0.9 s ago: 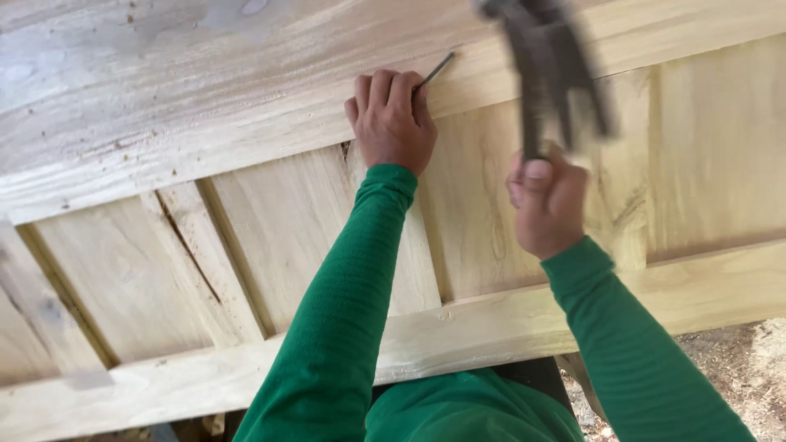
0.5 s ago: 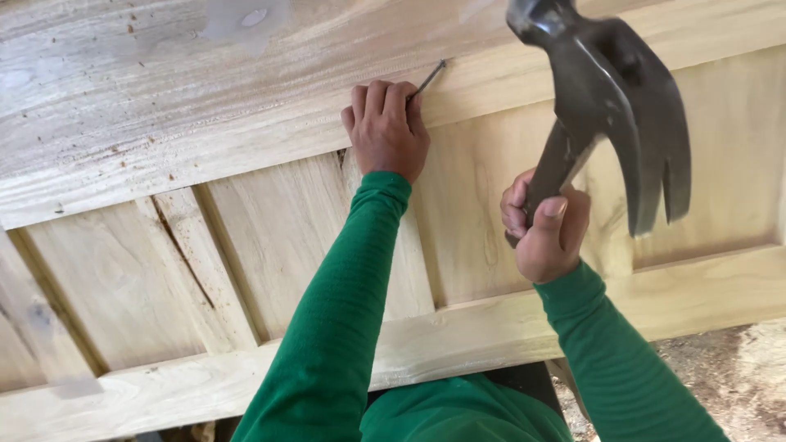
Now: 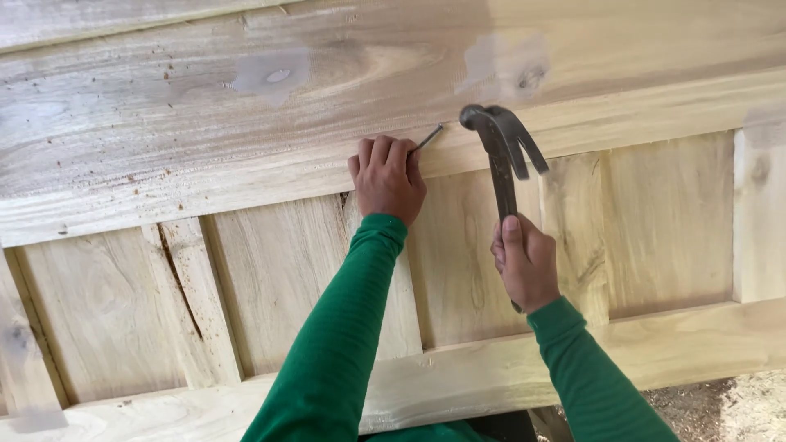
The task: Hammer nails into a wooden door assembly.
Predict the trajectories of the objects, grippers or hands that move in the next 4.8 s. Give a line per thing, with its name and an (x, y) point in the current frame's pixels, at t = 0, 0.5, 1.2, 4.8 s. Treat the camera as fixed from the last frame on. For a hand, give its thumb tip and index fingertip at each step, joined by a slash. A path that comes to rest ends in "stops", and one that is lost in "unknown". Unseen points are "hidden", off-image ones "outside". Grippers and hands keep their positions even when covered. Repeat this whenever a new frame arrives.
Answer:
claw hammer: (501, 174) (526, 135) (526, 163) (513, 268)
long metal nail: (427, 139) (423, 138) (424, 146) outside
left hand: (413, 151)/(412, 150) (410, 152)/(407, 149) (414, 156)/(412, 155) outside
right hand: (511, 216)/(496, 241) (520, 199)/(500, 219) (528, 222)/(506, 236) (519, 302)/(532, 272)

